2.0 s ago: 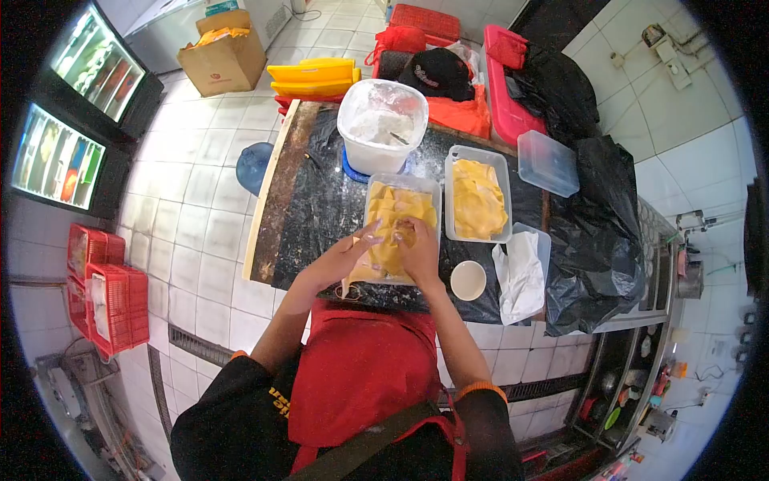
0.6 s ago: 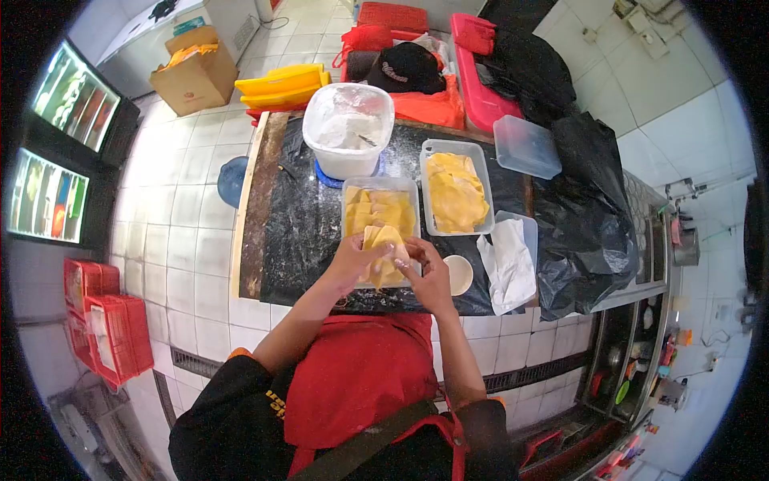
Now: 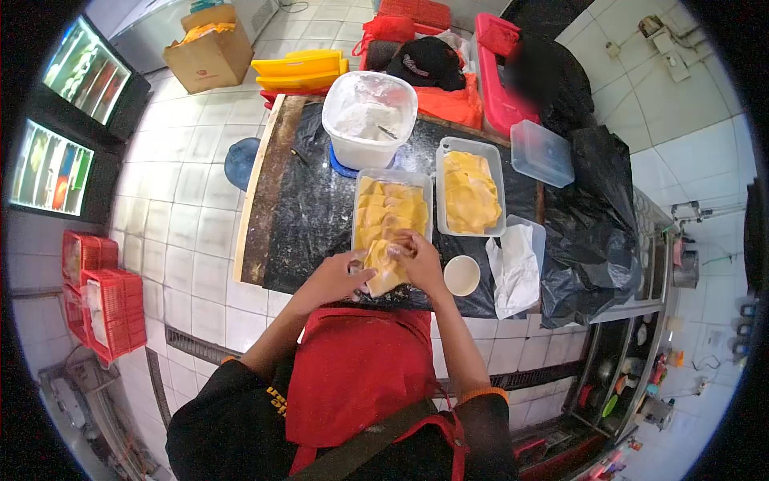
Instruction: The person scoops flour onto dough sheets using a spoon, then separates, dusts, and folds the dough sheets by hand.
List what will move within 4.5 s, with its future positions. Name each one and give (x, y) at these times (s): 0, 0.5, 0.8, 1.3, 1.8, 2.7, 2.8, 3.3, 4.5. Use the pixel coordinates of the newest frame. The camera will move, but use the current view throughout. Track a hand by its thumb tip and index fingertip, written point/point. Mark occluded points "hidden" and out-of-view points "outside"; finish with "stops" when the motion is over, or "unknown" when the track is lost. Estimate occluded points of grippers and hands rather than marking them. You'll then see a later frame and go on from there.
metal spoon: (387, 131) (387, 131) (387, 131) (362, 100) (401, 110) (420, 246) (414, 228) (411, 120) (384, 132)
yellow dough sheet: (386, 266) (389, 250) stops
left hand: (377, 271)/(378, 271) (393, 296)/(372, 277) (341, 271)/(334, 250) (303, 256)/(299, 239) (318, 259)/(317, 239) (337, 242)/(337, 225) (338, 241)/(337, 224) (329, 230)/(328, 214) (318, 218)/(319, 206)
right hand: (394, 252)/(398, 235) (391, 231)/(395, 212) (391, 124)/(381, 114) (353, 100)/(354, 91) (409, 101)/(406, 105) (443, 240)/(444, 236) (434, 229)/(435, 228) (418, 113)/(421, 110) (481, 188)/(485, 175)

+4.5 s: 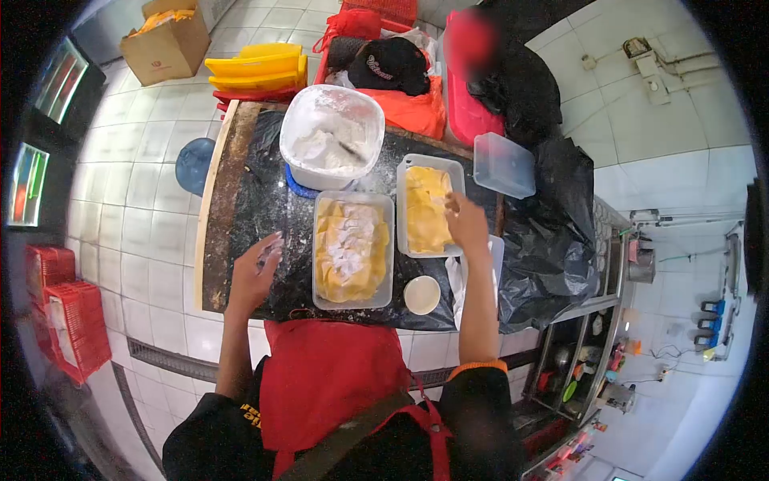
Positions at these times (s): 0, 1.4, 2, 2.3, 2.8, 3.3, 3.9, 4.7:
stack of yellow dough sheets: (428, 210) (409, 236) (380, 287) (380, 303) (382, 298) (326, 266) (334, 239) (340, 246)
left hand: (279, 252)/(278, 236) (375, 197)/(415, 203) (363, 234)/(393, 230) (351, 239)/(387, 231) (355, 237)/(394, 238) (297, 245)/(325, 238) (314, 229)/(336, 228) (303, 232)/(332, 228)
right hand: (445, 211)/(449, 197) (428, 232)/(428, 214) (406, 265)/(416, 238) (411, 284)/(424, 242) (405, 288)/(407, 245) (448, 227)/(452, 214) (446, 242)/(451, 225) (433, 182)/(436, 172)

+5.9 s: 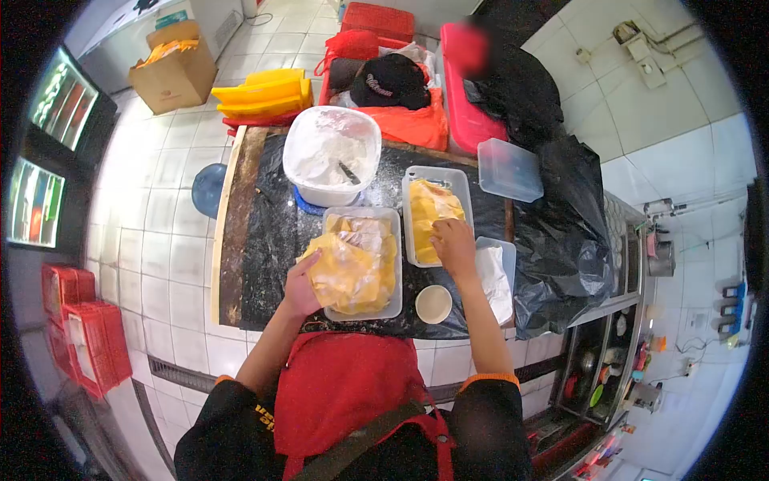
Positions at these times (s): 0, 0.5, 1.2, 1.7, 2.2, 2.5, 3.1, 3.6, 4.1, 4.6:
stack of yellow dough sheets: (340, 272) (365, 263) (336, 267) (336, 268) (333, 277) (323, 282) (338, 269) (346, 262) (345, 269) (332, 278)
left hand: (315, 254)/(338, 246) (330, 233)/(367, 229) (305, 244)/(332, 238) (305, 247)/(330, 240) (305, 257)/(330, 249) (294, 262)/(320, 251) (310, 253)/(335, 245) (337, 248)/(346, 245) (323, 230)/(354, 234) (324, 238)/(355, 238)
right hand: (435, 238)/(436, 224) (395, 237)/(397, 222) (435, 191)/(437, 181) (436, 201)/(437, 189) (437, 196)/(438, 184) (446, 211)/(450, 198) (444, 224)/(448, 211) (440, 219)/(445, 205) (365, 260)/(369, 247) (347, 280)/(346, 264)

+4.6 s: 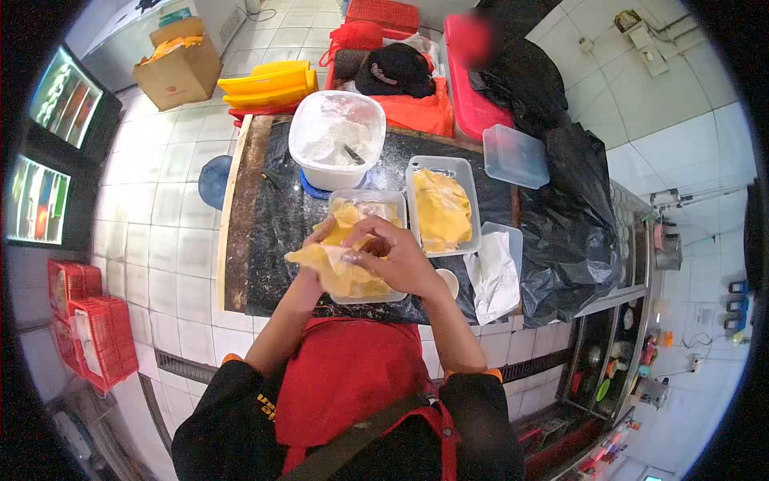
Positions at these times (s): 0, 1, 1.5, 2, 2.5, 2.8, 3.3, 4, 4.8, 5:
stack of yellow dough sheets: (336, 256) (314, 244) (384, 289) (342, 334) (294, 321) (287, 296) (315, 290) (314, 259) (358, 272) (358, 273)
left hand: (329, 218)/(361, 218) (287, 229)/(306, 215) (386, 267)/(386, 253) (336, 315)/(335, 305) (308, 310)/(305, 291) (299, 286)/(299, 273) (331, 275)/(334, 267) (294, 245)/(321, 223) (368, 255)/(366, 241) (373, 260)/(369, 245)
right hand: (352, 257)/(351, 240) (443, 221)/(448, 200) (413, 273)/(418, 251) (431, 309)/(439, 295) (330, 305)/(326, 282) (323, 296)/(328, 279) (363, 222)/(368, 214) (340, 256)/(339, 238) (423, 291)/(431, 277) (385, 285)/(384, 260)

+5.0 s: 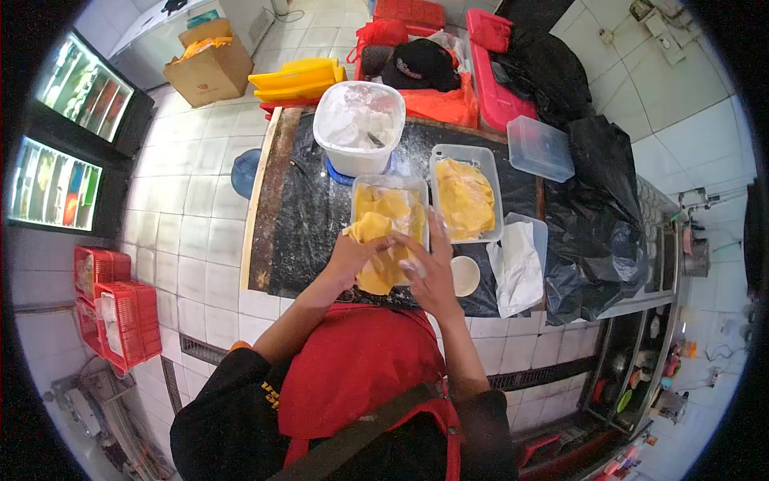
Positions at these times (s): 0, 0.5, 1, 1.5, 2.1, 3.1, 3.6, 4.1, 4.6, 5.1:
stack of yellow dough sheets: (376, 251) (362, 256) (327, 269) (346, 241) (376, 248) (357, 261) (343, 276) (344, 250) (382, 246) (384, 248)
left hand: (390, 239)/(388, 226) (379, 247)/(378, 235) (341, 253)/(344, 243) (325, 216)/(352, 209) (377, 228)/(378, 220) (371, 250)/(368, 240) (373, 267)/(373, 254) (319, 227)/(344, 218) (394, 240)/(395, 229) (393, 244)/(392, 230)
right hand: (400, 261)/(400, 237) (393, 247)/(400, 227) (379, 207)/(381, 193) (366, 239)/(367, 217) (436, 264)/(445, 251) (384, 260)/(390, 240) (381, 239)/(385, 224) (373, 233)/(378, 213) (407, 246)/(414, 238) (440, 278)/(447, 265)

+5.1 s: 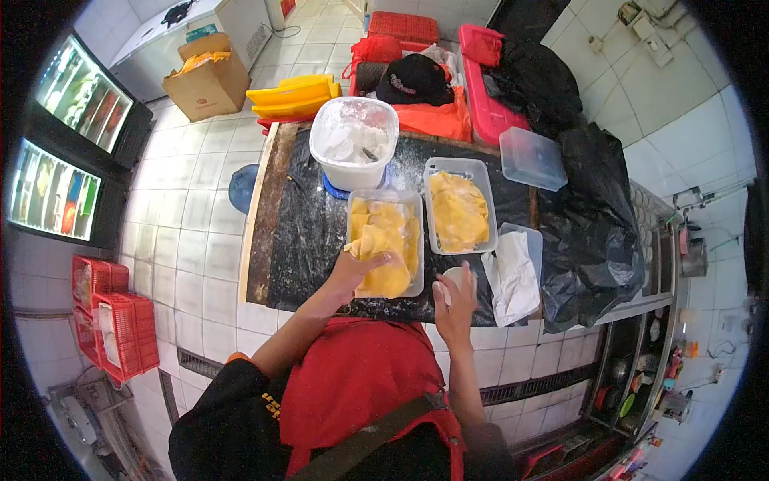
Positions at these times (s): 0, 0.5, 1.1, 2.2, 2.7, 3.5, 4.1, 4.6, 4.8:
stack of yellow dough sheets: (380, 260) (364, 264) (323, 287) (370, 261) (373, 256) (363, 258) (355, 279) (341, 302) (340, 302)
left hand: (388, 256)/(388, 242) (374, 261)/(372, 251) (341, 288)/(342, 279) (377, 250)/(378, 241) (383, 253)/(381, 240) (377, 249)/(374, 241) (367, 297)/(366, 276) (360, 295)/(352, 293) (356, 292)/(347, 289)
right hand: (435, 289)/(442, 276) (387, 269)/(392, 256) (374, 253)/(379, 241) (431, 285)/(440, 276) (418, 271)/(420, 252) (386, 260)/(394, 246) (384, 256)/(389, 247) (371, 268)/(374, 256) (369, 265)/(374, 250)

